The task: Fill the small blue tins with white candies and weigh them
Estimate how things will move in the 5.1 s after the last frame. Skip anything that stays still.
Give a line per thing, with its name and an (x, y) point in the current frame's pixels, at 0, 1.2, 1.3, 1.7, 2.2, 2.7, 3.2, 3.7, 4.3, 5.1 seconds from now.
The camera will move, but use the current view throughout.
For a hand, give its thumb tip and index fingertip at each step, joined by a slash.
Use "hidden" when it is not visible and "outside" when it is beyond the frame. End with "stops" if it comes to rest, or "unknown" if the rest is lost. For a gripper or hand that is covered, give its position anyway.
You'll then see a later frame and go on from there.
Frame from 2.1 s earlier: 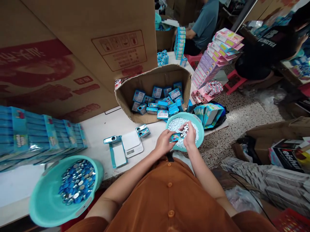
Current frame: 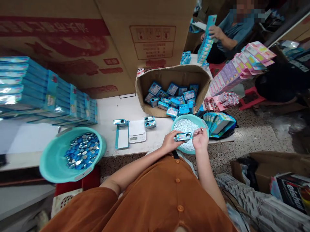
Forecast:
small blue candy tin: (183, 137) (131, 126) stops
handful of white candies: hidden hidden hidden hidden hidden hidden hidden (157, 122) (132, 116) hidden
left hand: (185, 142)/(183, 134) (133, 129)/(127, 124) (133, 131)/(124, 125) (128, 137)/(119, 132) (127, 132)/(120, 128) (129, 131)/(123, 127) (124, 137)/(119, 135) (124, 137)/(120, 135) (124, 153)/(122, 152) (121, 159)/(120, 158)
right hand: (205, 126)/(201, 129) (196, 136)/(195, 137) (196, 137)/(195, 137) (194, 137)/(193, 138) (193, 138)/(191, 138) (178, 137)/(181, 134) (182, 132)/(183, 136) (155, 115)/(157, 119) (130, 107)/(132, 113) (129, 109)/(132, 116)

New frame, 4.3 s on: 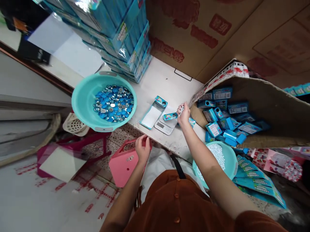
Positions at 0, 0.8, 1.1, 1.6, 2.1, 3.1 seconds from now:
small blue candy tin: (170, 117) (170, 117) (170, 117) (170, 117) (170, 117) (229, 178)
left hand: (147, 139)/(147, 135) (142, 142)/(141, 138) (142, 143)/(141, 139) (146, 137)/(145, 133) (163, 119)/(160, 112) (220, 179)/(232, 177)
right hand: (187, 100)/(183, 106) (185, 102)/(181, 110) (191, 103)/(185, 110) (208, 139)/(205, 148) (219, 169)/(213, 174) (235, 185)/(230, 176)

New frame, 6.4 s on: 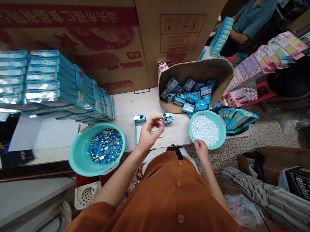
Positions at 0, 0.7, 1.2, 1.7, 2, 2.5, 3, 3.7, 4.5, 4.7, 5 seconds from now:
small blue candy tin: (158, 122) (168, 123) (197, 123) (171, 126) (155, 127) (152, 121) stops
left hand: (153, 128)/(147, 121) (166, 128)/(165, 120) (198, 127)/(196, 121) (174, 129)/(167, 125) (157, 129)/(152, 125) (154, 124)/(150, 119) (142, 124)/(138, 120) (148, 123)/(146, 120) (147, 129)/(146, 127) stops
right hand: (196, 141)/(194, 141) (202, 145)/(199, 145) (210, 140)/(206, 140) (211, 139)/(208, 139) (206, 137)/(204, 138) (202, 140)/(201, 141) (201, 139)/(199, 139) (200, 140)/(198, 140) (195, 134)/(194, 134) (195, 135)/(196, 135) (198, 134)/(197, 135)

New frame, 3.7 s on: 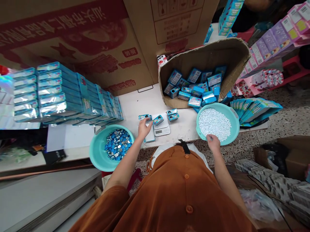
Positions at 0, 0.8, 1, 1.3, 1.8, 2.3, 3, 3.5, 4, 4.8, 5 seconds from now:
left hand: (153, 122)/(151, 119) (153, 128)/(152, 126) (152, 130)/(151, 128) (151, 130)/(150, 128) (149, 128)/(149, 127) (147, 132)/(147, 131) (148, 130)/(148, 128) (148, 132)/(148, 130) (149, 132)/(149, 131) (147, 132)/(147, 131) (146, 133)/(146, 132)
right hand: (208, 136)/(207, 136) (203, 129)/(203, 130) (204, 130)/(204, 131) (206, 130)/(206, 130) (171, 117)/(170, 118) (168, 116)/(168, 115) (203, 127)/(204, 126) (203, 126)/(204, 126) (203, 126)/(204, 127) (160, 115)/(159, 116) (160, 117)/(159, 113)

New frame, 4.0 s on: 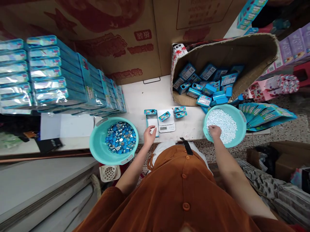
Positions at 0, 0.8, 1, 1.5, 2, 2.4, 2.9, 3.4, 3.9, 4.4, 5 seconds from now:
small blue candy tin: (165, 117) (165, 117) (165, 117) (165, 117) (166, 116) (153, 121) (153, 117) stops
small blue candy tin: (181, 115) (181, 115) (181, 115) (181, 115) (181, 115) (181, 115) (181, 115) (181, 115) (180, 113) (188, 121) (191, 124)
left hand: (156, 128)/(155, 127) (153, 129)/(153, 127) (152, 129)/(152, 128) (153, 127)/(153, 126) (168, 119)/(165, 112) (154, 124)/(154, 118) (150, 121)/(153, 117) (157, 121)/(158, 110) (182, 117)/(176, 112) (192, 124)/(184, 121) (191, 125)/(193, 124)
right hand: (210, 127)/(209, 127) (170, 113)/(168, 112) (169, 114)/(168, 110) (190, 120)/(189, 119) (196, 127)/(195, 125) (198, 130)/(196, 128) (199, 130)/(197, 130) (200, 131)/(198, 131) (219, 140)/(214, 139) (233, 138)/(228, 137) (234, 137)/(229, 136)

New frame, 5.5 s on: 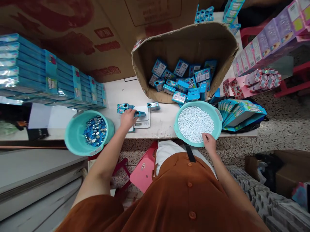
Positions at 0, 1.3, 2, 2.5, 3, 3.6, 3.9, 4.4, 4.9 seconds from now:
small blue candy tin: (139, 114) (136, 112) (139, 115) (176, 127) (183, 123) (175, 126) (145, 122) (137, 111) (133, 111)
left hand: (139, 117)/(137, 113) (127, 126)/(122, 119) (138, 118)/(137, 113) (175, 129)/(175, 123) (183, 125)/(183, 119) (177, 129)/(171, 122) (148, 123)/(142, 118) (136, 115)/(136, 109) (131, 115)/(130, 107)
right hand: (204, 135)/(201, 135) (201, 132)/(200, 132) (202, 135)/(199, 135) (200, 135)/(197, 136) (199, 135)/(197, 136) (200, 136)/(198, 137) (199, 136)/(197, 136) (191, 142)/(190, 142) (181, 139)/(181, 140)

